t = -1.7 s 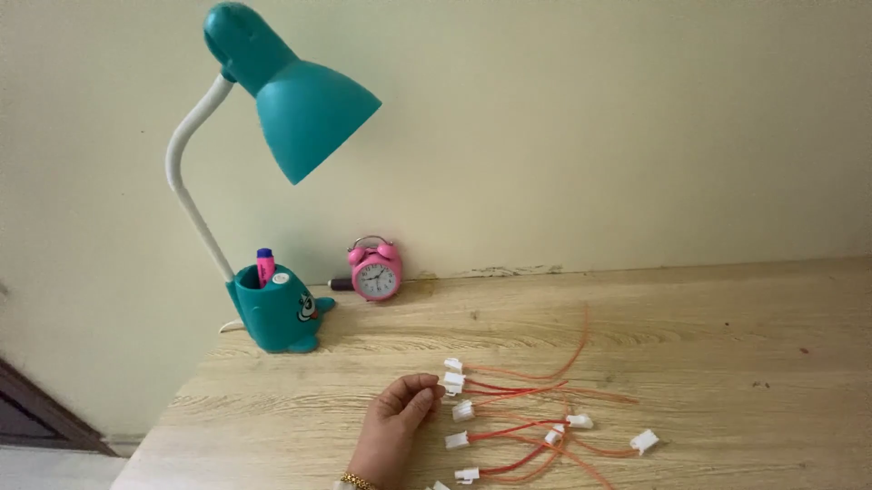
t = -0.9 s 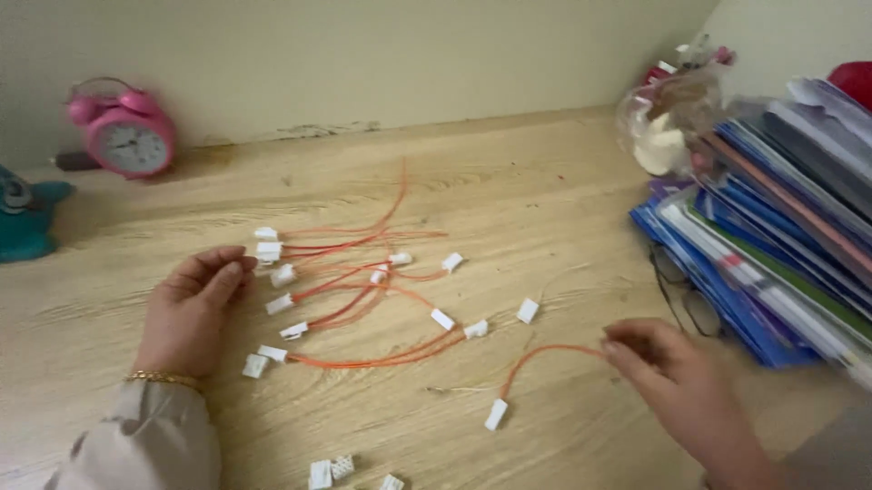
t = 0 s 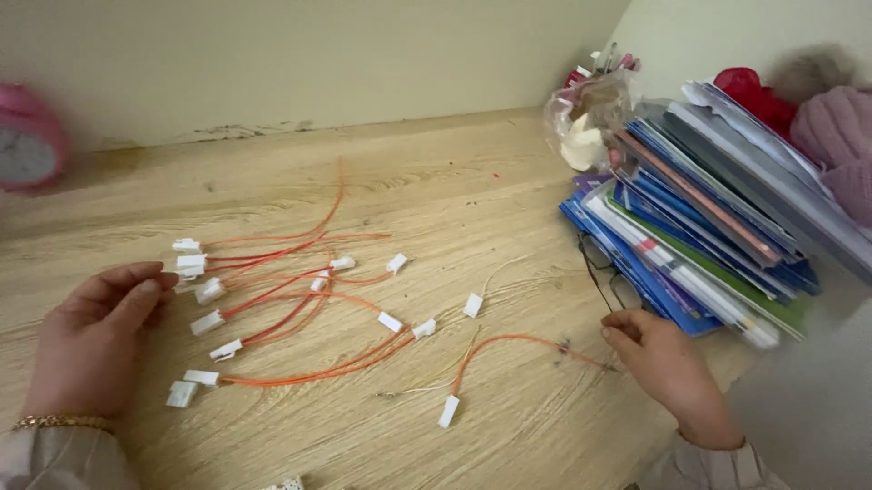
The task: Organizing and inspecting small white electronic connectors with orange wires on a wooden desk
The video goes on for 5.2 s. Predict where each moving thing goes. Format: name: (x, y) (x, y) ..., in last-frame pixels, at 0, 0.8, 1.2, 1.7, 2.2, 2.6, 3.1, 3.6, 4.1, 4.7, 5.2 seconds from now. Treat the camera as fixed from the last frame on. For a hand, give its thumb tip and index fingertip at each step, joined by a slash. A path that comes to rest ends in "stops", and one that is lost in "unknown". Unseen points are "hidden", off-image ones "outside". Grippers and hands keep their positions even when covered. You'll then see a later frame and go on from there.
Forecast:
orange wire with white connector: (497, 338) (494, 339) (531, 365) (549, 306) (556, 275) (550, 256) (527, 252) (393, 217) (239, 230) (222, 253) (230, 251)
left hand: (152, 287)/(160, 270) (155, 287)/(162, 272) (165, 286)/(172, 272) (159, 282)/(167, 269) (142, 287)/(144, 263) (171, 294)/(176, 259) (194, 282)/(194, 262) (196, 282)/(197, 270) (178, 267)/(191, 261) (181, 263)/(194, 256) (167, 259)/(187, 251)
right hand: (608, 330)/(603, 326) (567, 339)/(576, 347) (566, 327)/(569, 327) (548, 312)/(554, 307) (556, 285)/(556, 275) (556, 267)/(551, 257) (533, 259)/(523, 257) (402, 224)/(390, 222) (241, 219)/(244, 225) (231, 241)/(235, 241) (234, 233)/(247, 236)

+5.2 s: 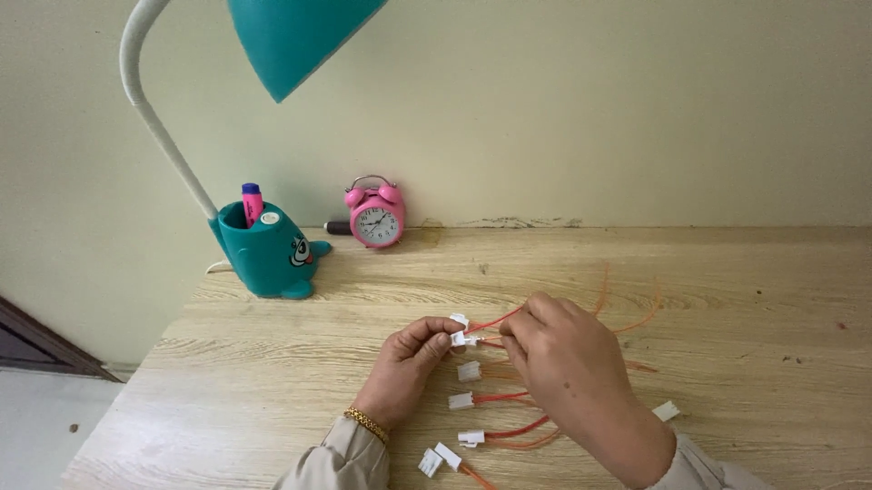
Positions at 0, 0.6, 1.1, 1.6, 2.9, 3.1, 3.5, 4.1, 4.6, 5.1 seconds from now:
orange wire with white connector: (493, 342) (493, 345) (486, 341) (477, 342) (512, 359) (538, 371) (527, 372) stops
white wire with white connector: hidden hidden hidden hidden hidden hidden hidden outside (792, 464) (791, 415)
left hand: (448, 336)/(462, 332) (448, 336)/(461, 333) (451, 338)/(467, 333) (459, 347)/(467, 334) (467, 365)/(470, 349) (472, 374)/(473, 356) (472, 376)/(472, 353) (435, 362)/(439, 347) (421, 339)/(426, 328) (447, 334)/(456, 302)
right hand: (507, 334)/(515, 339) (506, 334)/(519, 344) (501, 335)/(507, 338) (484, 344)/(490, 343) (530, 351)/(537, 336) (614, 381)/(618, 361) (866, 435)/(849, 419) (849, 488)/outside (809, 471)/(809, 487) (796, 433)/(795, 436)

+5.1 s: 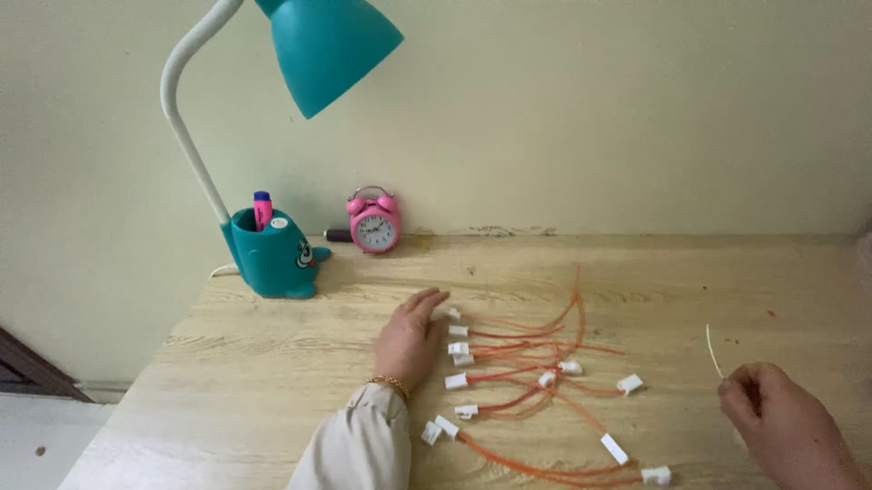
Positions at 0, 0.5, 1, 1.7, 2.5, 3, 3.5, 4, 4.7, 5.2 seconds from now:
white wire with white connector: (721, 376) (517, 288) (494, 299) (494, 302) (489, 309) (486, 310) (486, 310) (487, 310) (491, 309) (485, 313)
left hand: (439, 322)/(447, 295) (449, 310)/(456, 303) (454, 304)/(460, 299) (458, 307)/(466, 300) (460, 310)/(466, 302) (463, 311)/(470, 304) (465, 312)/(468, 306) (465, 313)/(470, 307) (471, 320)/(472, 308) (469, 319)/(472, 307)
right hand: (728, 394)/(729, 399) (529, 297)/(521, 288) (506, 297)/(504, 299) (509, 300)/(505, 301) (499, 310)/(498, 311) (496, 312)/(491, 310) stops

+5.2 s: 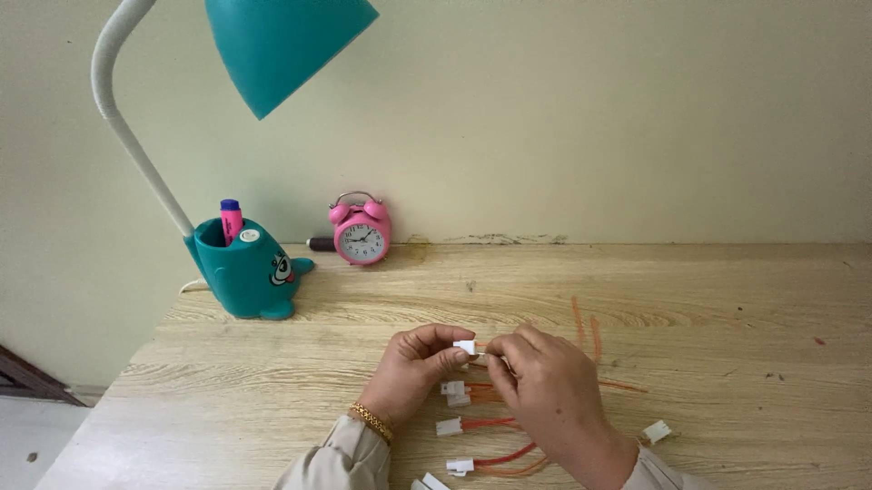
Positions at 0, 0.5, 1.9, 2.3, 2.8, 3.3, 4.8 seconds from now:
white wire with white connector: (485, 354) (485, 354) (491, 348) (502, 342) (495, 351) (498, 343) (532, 345)
right hand: (491, 353)/(493, 357) (489, 357)/(489, 352) (501, 353)/(497, 352) (508, 344)/(507, 347) (506, 355)/(491, 349) (509, 346)/(504, 345) (561, 337)/(556, 327)

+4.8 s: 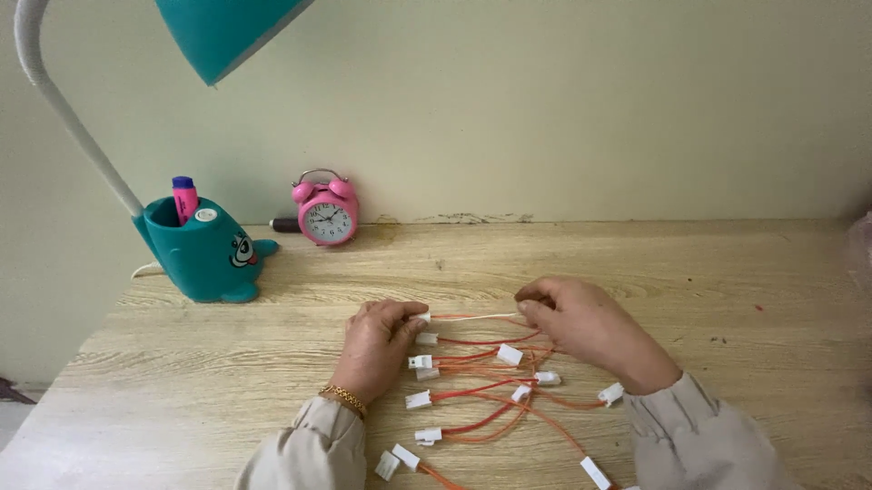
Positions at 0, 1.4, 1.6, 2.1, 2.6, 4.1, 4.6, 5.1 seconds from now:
white connector with orange wire: (424, 318) (423, 339) stops
white wire with white connector: (497, 317) (485, 347) stops
yellow wire with metal terminal: hidden hidden outside outside (564, 408) (700, 297) stops
left hand: (422, 321)/(426, 310) (357, 388)/(362, 366) (364, 394)/(373, 371) (375, 403)/(384, 381) outside outside/(403, 486) outside outside
right hand: (524, 307)/(520, 299) outside outside outside (582, 433)/(562, 399) (740, 322)/(713, 299) (738, 322)/(712, 300) (742, 320)/(724, 306)

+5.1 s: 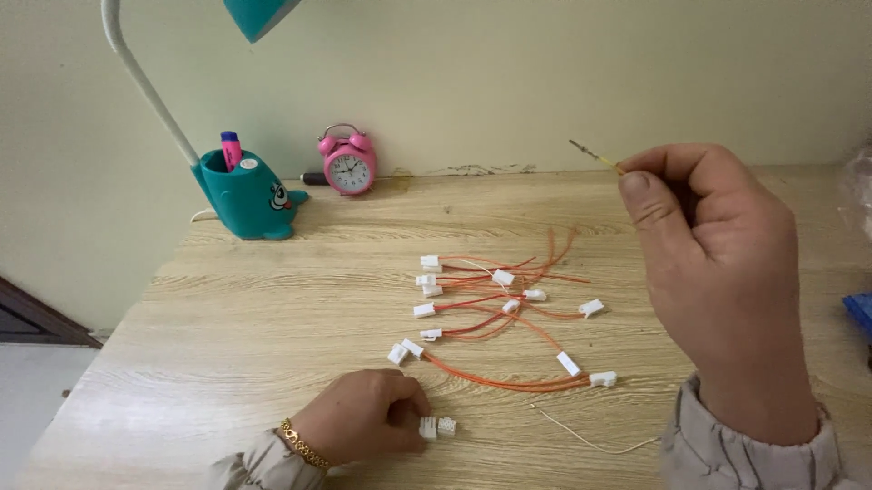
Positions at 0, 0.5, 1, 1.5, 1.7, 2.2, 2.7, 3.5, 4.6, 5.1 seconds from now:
yellow wire with metal terminal: (614, 166) (631, 161) (661, 152) (774, 125) (779, 124) (753, 131) (772, 127) (801, 129) (757, 141) (513, 230)
long white connector with orange wire: (568, 363) (568, 363) (568, 363) (568, 363) (568, 363) (568, 363) (568, 363) (578, 360) (539, 155) (426, 227)
white connector with red and orange wires: (431, 333) (431, 333) (431, 333) (431, 333) (431, 333) (431, 333) (431, 333) (431, 333) (493, 368) (476, 366)
left hand: (418, 445)/(419, 422) (407, 442)/(405, 420) (459, 394)/(458, 371) (425, 255)/(433, 256) (431, 285)/(437, 284) (409, 345)/(416, 333) (451, 322)/(454, 316) (577, 363)/(570, 354) (536, 176)/(533, 153) (431, 236)/(433, 217)
right hand: (639, 179)/(631, 173) (652, 175)/(644, 168) (684, 168)/(674, 162) (798, 140)/(794, 126) (801, 140)/(790, 132) (776, 143)/(778, 130) (797, 139)/(796, 131) (826, 149)/(809, 145) (772, 159)/(758, 159) (521, 235)/(517, 234)

